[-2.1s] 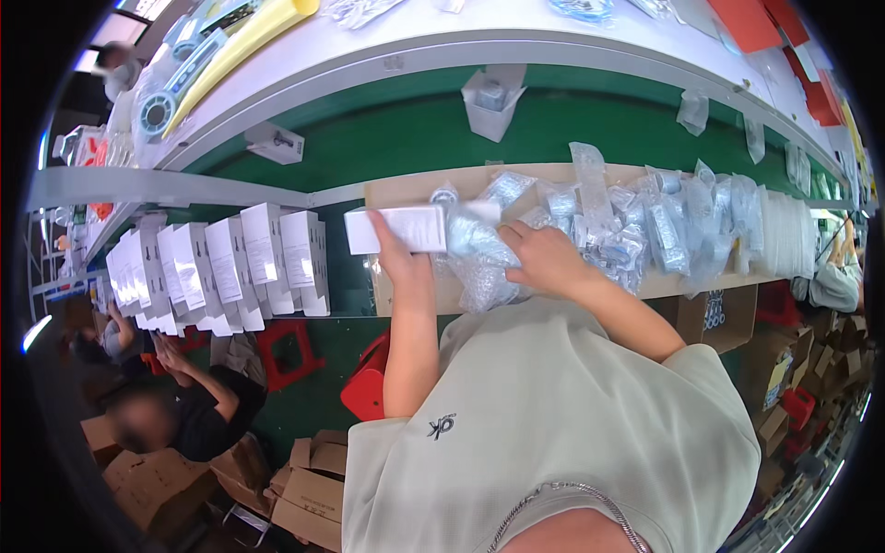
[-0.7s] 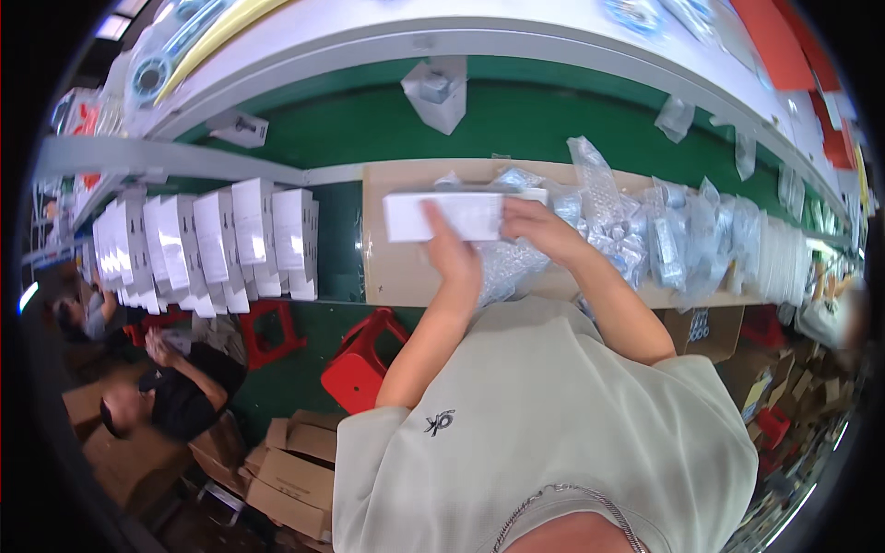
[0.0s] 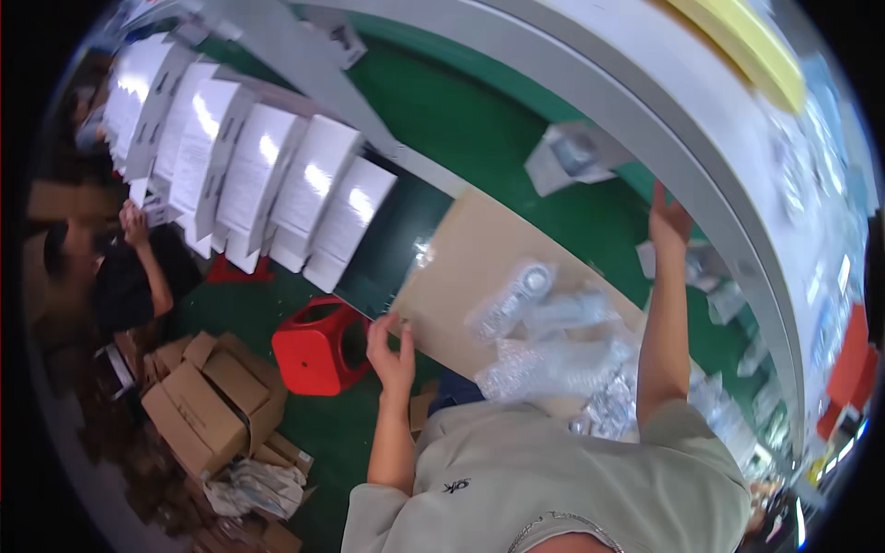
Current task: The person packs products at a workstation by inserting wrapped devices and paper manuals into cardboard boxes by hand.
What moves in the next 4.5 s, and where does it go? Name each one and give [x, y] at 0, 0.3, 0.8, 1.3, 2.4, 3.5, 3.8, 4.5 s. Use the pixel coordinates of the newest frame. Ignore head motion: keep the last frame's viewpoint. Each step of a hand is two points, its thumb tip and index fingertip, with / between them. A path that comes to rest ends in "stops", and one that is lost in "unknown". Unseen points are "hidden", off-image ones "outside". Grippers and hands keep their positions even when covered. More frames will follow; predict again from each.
white cardboard box: [315, 177] [315, 177] [331, 170] [453, 256] [464, 236] [535, 253] [499, 256] [461, 253]
bubble-wrapped blue device: hidden hidden [618, 187] [626, 368] [621, 327] [604, 356] [597, 349] [535, 317]
left hand: [404, 329]/[394, 320] [369, 347]/[358, 339] [334, 229]/[296, 207] [462, 320]/[444, 277] [500, 263]/[508, 251] [568, 304]/[571, 289] [555, 317]/[561, 304] [506, 298]/[516, 287]
right hand: [653, 189]/[667, 178] [590, 129]/[600, 119] [610, 178]/[620, 170] [615, 376]/[622, 371] [612, 371]/[626, 356] [586, 380]/[611, 345] [595, 388]/[607, 367] [627, 425]/[628, 420]

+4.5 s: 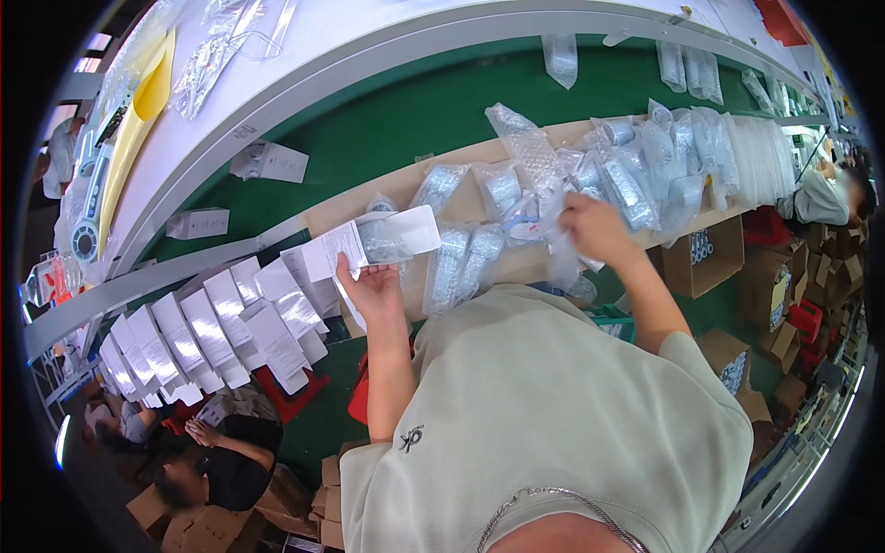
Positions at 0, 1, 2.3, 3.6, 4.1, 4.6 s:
white cardboard box: [350, 247] [377, 240] [479, 83] [143, 246] stops
white cardboard box: [353, 301] [353, 301] [352, 288] [347, 220] [380, 236] [392, 216]
bubble-wrapped blue device: [383, 241] [428, 229] hidden hidden hidden hidden
bubble-wrapped blue device: hidden hidden hidden [393, 168] [441, 159] [421, 155]
small accessory packet: [564, 224] [490, 214] hidden hidden hidden hidden
left hand: [339, 255]/[355, 238] [381, 244]/[391, 230] [351, 292]/[343, 280] [327, 233]/[361, 210] [401, 265]/[349, 228] [415, 232]/[374, 187]
right hand: [576, 229]/[570, 225] [502, 218]/[497, 205] [471, 53]/[465, 47] [397, 187]/[398, 134] [447, 159]/[458, 141] [436, 178]/[444, 150]

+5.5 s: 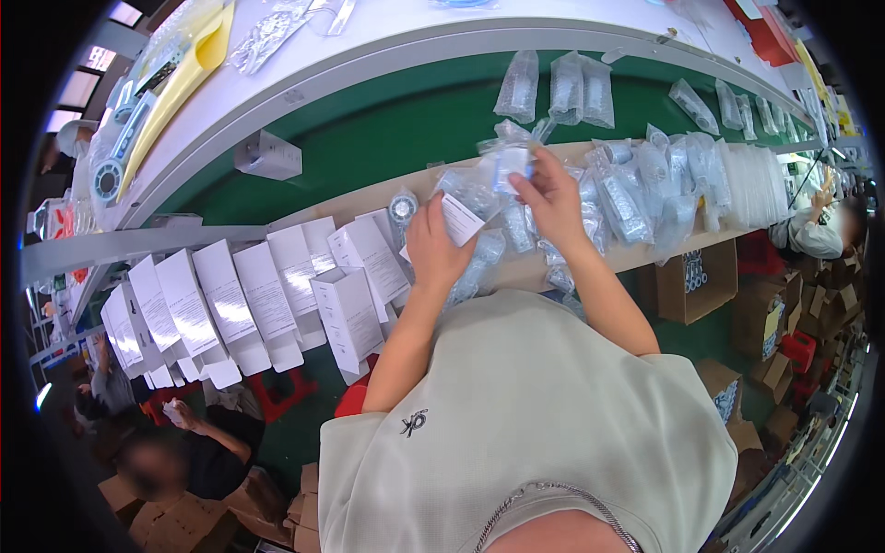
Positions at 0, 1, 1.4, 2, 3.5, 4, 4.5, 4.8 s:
white cardboard box: [456, 221] [408, 94] [350, 109] [258, 146] stops
white cardboard box: [348, 317] [343, 300] [340, 323] [357, 260] [351, 260] [436, 172] [489, 98] [476, 91]
white cardboard box: hidden [374, 262] [374, 262] [374, 262] [374, 262] [374, 262] [375, 255] [379, 305]
bubble-wrapped blue device: hidden hidden [466, 124] [450, 120] [410, 227] hidden hidden hidden
bubble-wrapped blue device: hidden hidden hidden hidden [401, 107] [401, 107] [401, 107] [359, 136]
left hand: [472, 234]/[437, 193] [372, 317]/[317, 317] [371, 337]/[311, 336] [347, 264]/[343, 255] [343, 259]/[359, 238] [456, 201]/[456, 199] [399, 270]/[364, 274] [398, 321]/[359, 307]
right hand: [519, 175]/[524, 161] [434, 98]/[440, 94] [473, 139]/[482, 135] [440, 107]/[457, 98] [450, 139]/[444, 131] [474, 164]/[494, 174] [502, 88]/[512, 79] [358, 115]/[366, 102]

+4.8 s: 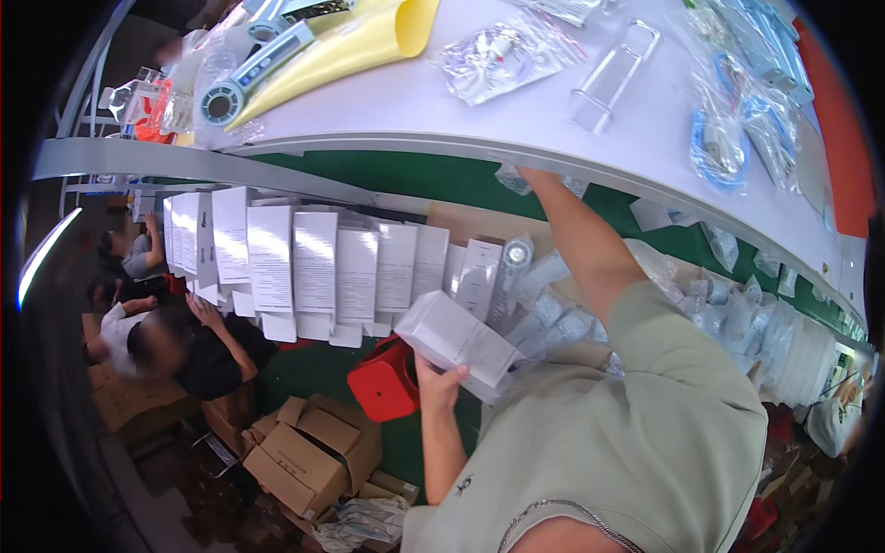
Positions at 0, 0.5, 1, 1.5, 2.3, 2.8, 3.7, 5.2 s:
white cardboard box: [456, 339] [454, 288] [496, 294] [513, 326] [537, 306] hidden hidden [695, 289]
white cardboard box: hidden hidden hidden hidden hidden [482, 286] [482, 286] [499, 274]
bubble-wrapped blue device: [513, 178] [578, 276] [580, 370] [534, 334] hidden hidden hidden hidden
bubble-wrapped blue device: [542, 187] [542, 187] [542, 187] [542, 187] [542, 187] [542, 187] [531, 263] hidden
bubble-wrapped blue device: [720, 245] [720, 245] [720, 245] [720, 245] [720, 245] [720, 245] [622, 216] [632, 324]
left hand: [469, 364]/[436, 328] [413, 291]/[439, 257] [451, 291]/[478, 247] [467, 310]/[489, 289] [502, 293]/[520, 267] [499, 202]/[481, 184] [538, 305]/[524, 285] [506, 289]/[499, 267]
right hand: [509, 137]/[520, 125] [594, 306]/[606, 270] [562, 363]/[572, 318] [633, 336]/[645, 327] [567, 326]/[556, 314] [692, 195]/[699, 185] [618, 231]/[628, 212] [619, 317]/[621, 288]

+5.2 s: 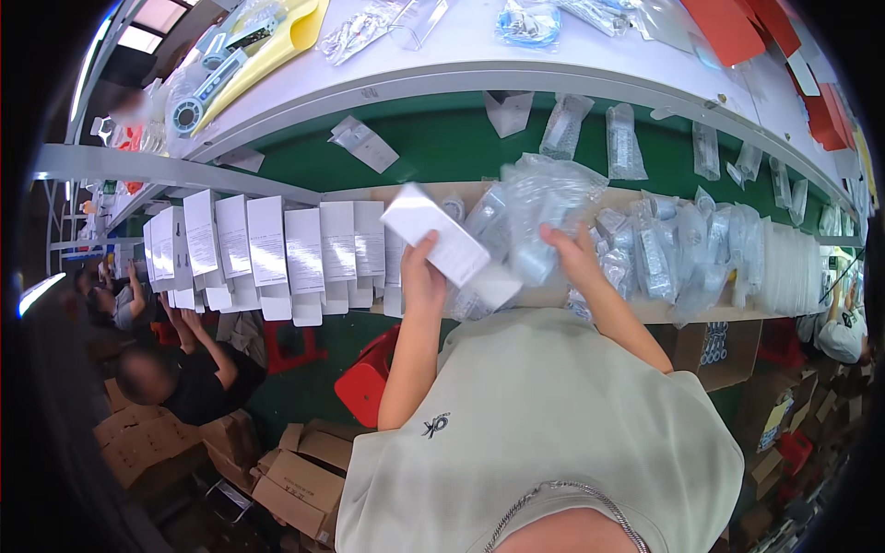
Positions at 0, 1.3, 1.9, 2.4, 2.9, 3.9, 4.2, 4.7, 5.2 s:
white cardboard box: [436, 235] [448, 228] [438, 242] [467, 236] [529, 183] hidden hidden [497, 117] [497, 117]
white cardboard box: hidden hidden hidden hidden hidden hidden [209, 229] [209, 229] [188, 239]
bubble-wrapped blue device: [542, 221] [538, 207] [471, 232] hidden hidden hidden hidden hidden hidden
bubble-wrapped blue device: [564, 127] [564, 127] [564, 127] [564, 127] [564, 127] [400, 131] [373, 135] [431, 233] hidden
bubble-wrapped blue device: [624, 141] [624, 141] [624, 141] [624, 141] [624, 141] [482, 146] [465, 149] [508, 176] [555, 243]
small accessory packet: hidden hidden [574, 253] [525, 238] hidden hidden hidden hidden hidden
left hand: [428, 231]/[425, 220] [440, 231]/[455, 216] [419, 247]/[445, 239] [462, 240]/[475, 228] [517, 220]/[514, 212] [438, 137]/[425, 123] [446, 172]/[432, 175] [502, 263]/[487, 233] [211, 271]/[169, 267]
right hand: [541, 231]/[541, 209] [519, 213]/[525, 210] [582, 259]/[586, 255] [534, 238]/[539, 236] [556, 186]/[558, 182] [499, 135]/[506, 117] [486, 140]/[494, 123] [556, 206]/[560, 188] [570, 261]/[566, 230]

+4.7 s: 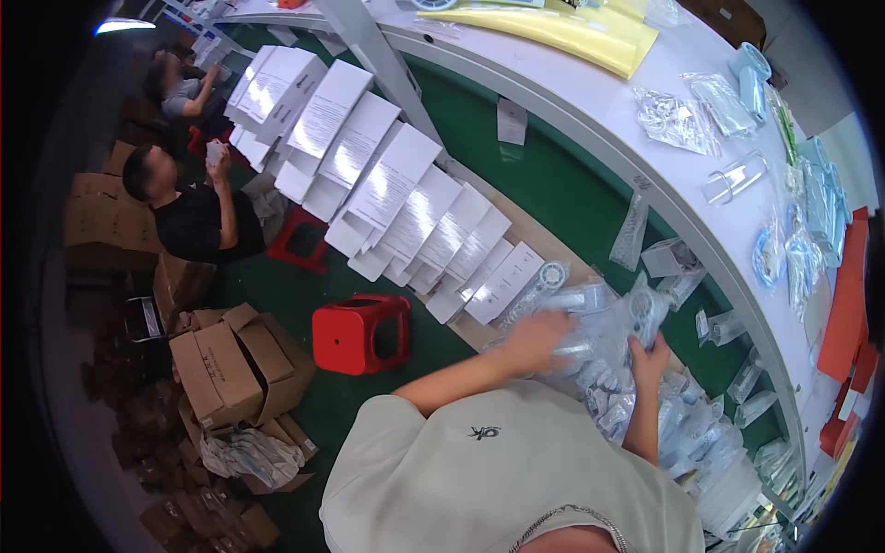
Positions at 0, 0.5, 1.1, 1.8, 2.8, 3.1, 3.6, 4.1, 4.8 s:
white cardboard box: [328, 111] [310, 113] [548, 295] [567, 318] [573, 316] [604, 322] [684, 310] [679, 299] [669, 284]
bubble-wrapped blue device: [640, 315] [647, 407] [689, 428] [656, 423] hidden hidden hidden hidden hidden
bubble-wrapped blue device: [631, 229] [631, 229] [631, 229] [631, 229] [631, 229] [631, 229] [631, 229] [638, 281] [641, 347]
left hand: [563, 353]/[570, 321] [312, 167]/[267, 125] [560, 295]/[560, 275] [563, 324]/[572, 319] [565, 319]/[571, 309] [598, 328]/[598, 314] [578, 251]/[575, 230] [572, 215]/[567, 204] [568, 368]/[571, 347]
right hand: [631, 339]/[643, 326] [615, 395]/[630, 370] [640, 386]/[651, 359] [595, 368]/[621, 355] [593, 353]/[589, 346] [613, 338]/[616, 330] [695, 307]/[701, 299] [619, 255]/[623, 244] [629, 389]/[619, 381]

